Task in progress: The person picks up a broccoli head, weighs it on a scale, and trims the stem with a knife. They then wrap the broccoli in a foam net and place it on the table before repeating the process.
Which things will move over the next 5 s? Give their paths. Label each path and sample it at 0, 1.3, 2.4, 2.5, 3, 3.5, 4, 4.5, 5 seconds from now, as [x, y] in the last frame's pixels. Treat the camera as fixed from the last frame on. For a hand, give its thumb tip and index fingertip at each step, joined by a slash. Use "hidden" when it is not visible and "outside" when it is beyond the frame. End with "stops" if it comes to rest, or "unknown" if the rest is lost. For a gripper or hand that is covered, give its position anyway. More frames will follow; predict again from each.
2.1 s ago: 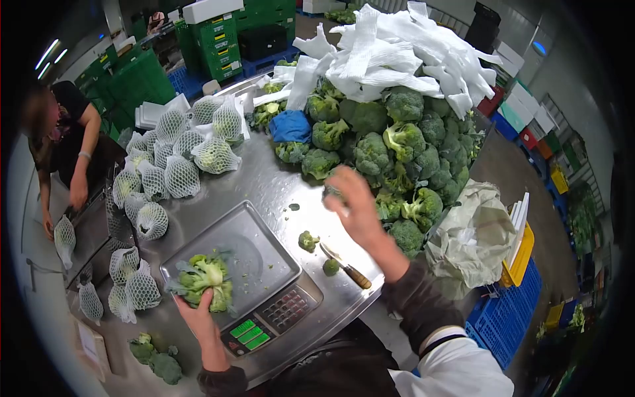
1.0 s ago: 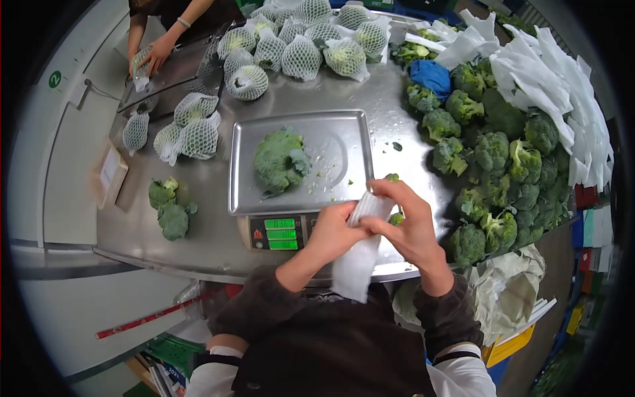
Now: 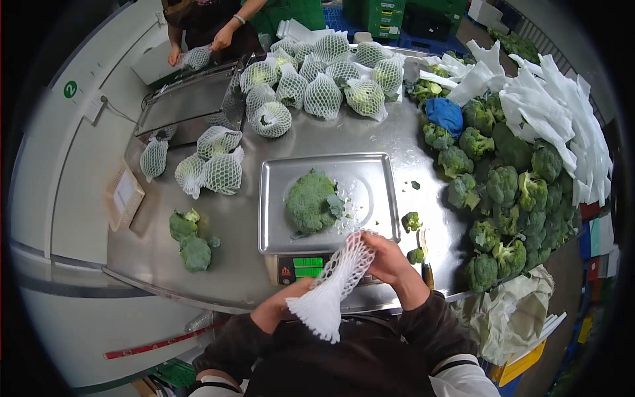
broccoli head: [314, 202] [286, 266] [177, 89] [178, 89] [173, 89] stops
broccoli head: [509, 257] [509, 257] [509, 257] [509, 257] [507, 257] [479, 238] [315, 198] [305, 207] [305, 207]
white foam net: [332, 285] [283, 272] [176, 90] stops
white foam net: hidden hidden hidden hidden hidden hidden hidden [480, 159] [367, 292]
left hand: [319, 283]/[329, 281] [241, 229]/[259, 223] [163, 101]/[165, 96] [152, 97]/[156, 96] [156, 125]/[160, 123] [370, 246]/[372, 208] [330, 215]/[295, 188] [347, 231]/[320, 198] [388, 268]/[390, 260]
right hand: [365, 236]/[349, 238] [319, 255]/[291, 258] [323, 216]/[323, 210] [323, 215]/[322, 209] [498, 248]/[519, 243] [494, 251]/[508, 230] [533, 158]/[544, 143] [493, 184]/[493, 170] [396, 243]/[403, 222]

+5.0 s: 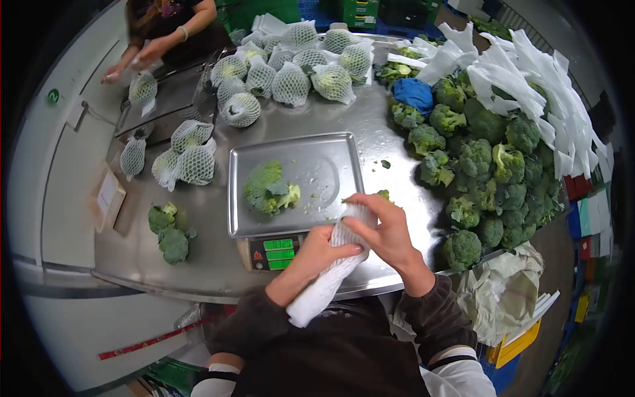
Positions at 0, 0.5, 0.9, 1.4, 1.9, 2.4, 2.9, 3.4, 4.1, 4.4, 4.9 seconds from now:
broccoli head: [270, 189] [270, 189] [270, 189] [268, 177] [276, 243] [260, 249] [200, 173] [142, 92] stops
broccoli head: [508, 164] [508, 164] [508, 164] [508, 164] [508, 164] [508, 164] [508, 164] [508, 164] [508, 164] [506, 160] [391, 196]
white foam net: [330, 268] [366, 285] [304, 266] [266, 201] [263, 249] [257, 256] [195, 173] [142, 92] stops
left hand: [352, 243]/[355, 235] [338, 239]/[335, 221] [262, 235]/[276, 238] [238, 208]/[250, 206] [233, 221]/[269, 216] [228, 223]/[245, 221] [188, 201]/[179, 182] [136, 102]/[137, 101] [139, 121]/[136, 116] [174, 139]/[169, 131] [359, 196]/[368, 182]
right hand: [354, 215]/[360, 194] [341, 228]/[338, 220] [320, 261]/[302, 260] [279, 178]/[279, 166] [292, 213]/[277, 229] [301, 230]/[298, 222] [208, 203]/[222, 152] [284, 183]/[292, 168] [425, 172]/[437, 150] [507, 164]/[528, 162] [427, 205]/[431, 188]

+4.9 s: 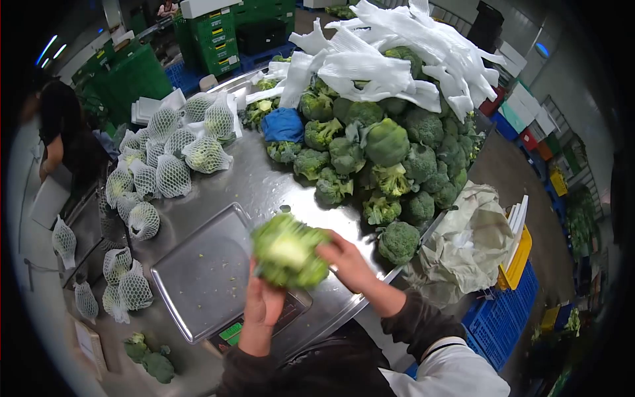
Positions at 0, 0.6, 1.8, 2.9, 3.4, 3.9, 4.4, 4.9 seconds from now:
broccoli head: [290, 251] [186, 283] [180, 276] [180, 276] [180, 267] [222, 349] [224, 343] [217, 319]
white foam net: hidden [395, 91] [266, 307] [241, 330] [189, 281] [219, 361] [224, 348] [220, 323]
left hand: [252, 277]/[261, 252] [202, 297]/[165, 275] [250, 308]/[274, 297] [235, 333]/[250, 324] [167, 294]/[172, 292] [198, 333]/[212, 328] [186, 339]/[195, 327] [191, 332]/[182, 315]
right hand: [322, 247]/[321, 225] [392, 101]/[406, 86] [258, 272]/[255, 241] [230, 289]/[223, 302] [196, 255]/[190, 244] [222, 330]/[219, 343] [239, 314]/[235, 317] [227, 293]/[209, 303]

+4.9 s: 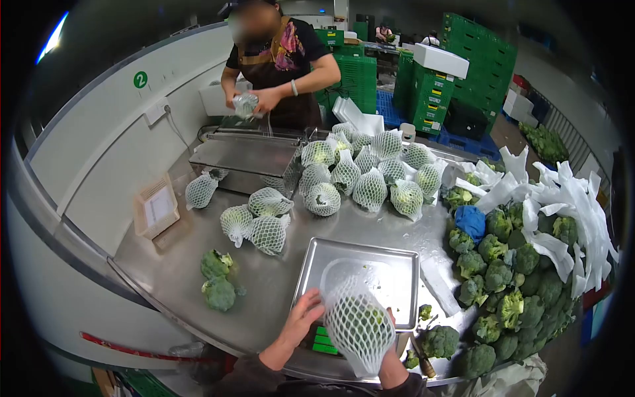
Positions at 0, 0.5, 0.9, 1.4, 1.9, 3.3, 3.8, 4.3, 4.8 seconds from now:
broccoli head: [357, 320] [273, 242] [237, 156] [241, 138] [246, 143] stops
broccoli head: [440, 341] [440, 341] [440, 341] [440, 341] [441, 337] [352, 288] stops
white foam net: [357, 324] [270, 242] [236, 157] [240, 139] [246, 145] stops
white foam net: [439, 288] [439, 288] [439, 288] [439, 288] [439, 288] [436, 256] [405, 305] [397, 358] [416, 375]
left hand: [323, 311]/[320, 293] [263, 263]/[267, 248] [227, 160]/[233, 159] [228, 138]/[227, 140] [255, 207]/[249, 196] [357, 303]/[340, 274] [381, 321]/[369, 297] [406, 338]/[405, 339] [405, 343]/[407, 336]
right hand: [386, 309]/[358, 304] [304, 285]/[326, 252] [347, 300]/[349, 289] [363, 303]/[364, 298] [434, 345]/[459, 328] [444, 248]/[441, 246] [414, 302]/[410, 294] [414, 330]/[427, 308] [422, 331]/[420, 325]

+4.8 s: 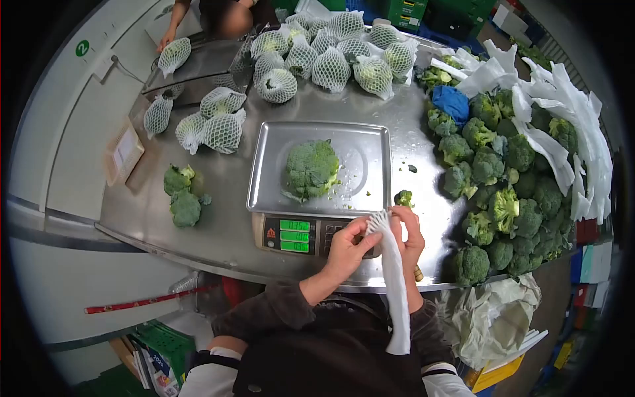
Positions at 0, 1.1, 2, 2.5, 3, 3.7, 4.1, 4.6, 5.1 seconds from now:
broccoli head: [312, 169] [312, 169] [290, 212] [214, 136] [193, 43] stops
broccoli head: [471, 265] [471, 265] [471, 265] [471, 265] [471, 265] [472, 262] [473, 260] [368, 167] [305, 159]
white foam net: [393, 278] [304, 187] [283, 218] [206, 133] [192, 42] stops
left hand: [376, 234]/[378, 225] [275, 177]/[285, 179] [251, 197]/[275, 189] [209, 165]/[207, 145] [184, 61]/[184, 56] [181, 118]/[187, 115] [335, 219]/[337, 197] [366, 192]/[360, 143] [311, 183]/[282, 144]
right hand: [395, 219]/[392, 211] [333, 173]/[330, 155] [338, 201]/[307, 199] [233, 147]/[254, 119] [318, 152]/[320, 147] [477, 215]/[498, 206] [461, 270]/[491, 257] [429, 186]/[460, 138] [535, 172]/[539, 155]

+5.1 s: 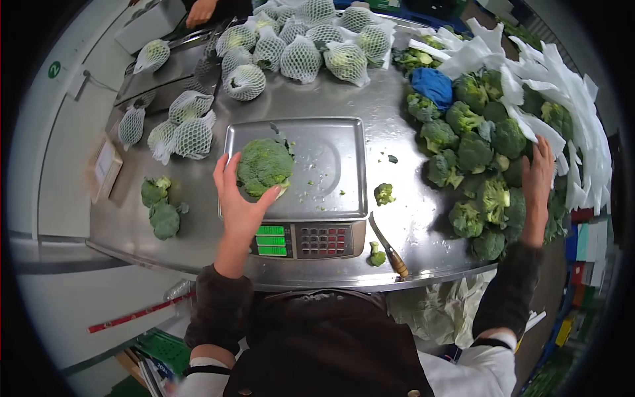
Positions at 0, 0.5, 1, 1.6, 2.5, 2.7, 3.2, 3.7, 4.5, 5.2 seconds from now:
broccoli head: [265, 167] [240, 186] [240, 186] [249, 180] [320, 184] [330, 186] [371, 195] [364, 184] [347, 195] [307, 168]
white foam net: [541, 134] [350, 260] [316, 298] [213, 255] [286, 264] [295, 262] [320, 270] [304, 258] [274, 262] [267, 258]
wooden-handled knife: [389, 247] [389, 247] [389, 247] [395, 241] [395, 260] [391, 258] [401, 236] [418, 225] [404, 230] [412, 219]
left hand: [275, 191]/[239, 154] [360, 231]/[362, 221] [320, 249]/[329, 230] [253, 205]/[226, 156] [289, 209]/[288, 159] [306, 223]/[286, 153] [347, 223]/[335, 159] [350, 191]/[340, 152] [329, 200]/[324, 169] [302, 191]/[261, 145]
right hand: [528, 161]/[531, 143] [381, 221]/[399, 181] [342, 241]/[343, 217] [405, 261]/[406, 256] [405, 267]/[401, 254] [397, 268]/[390, 258] [416, 251]/[412, 252] [431, 239]/[434, 237] [415, 232]/[422, 229] [411, 237]/[423, 221]

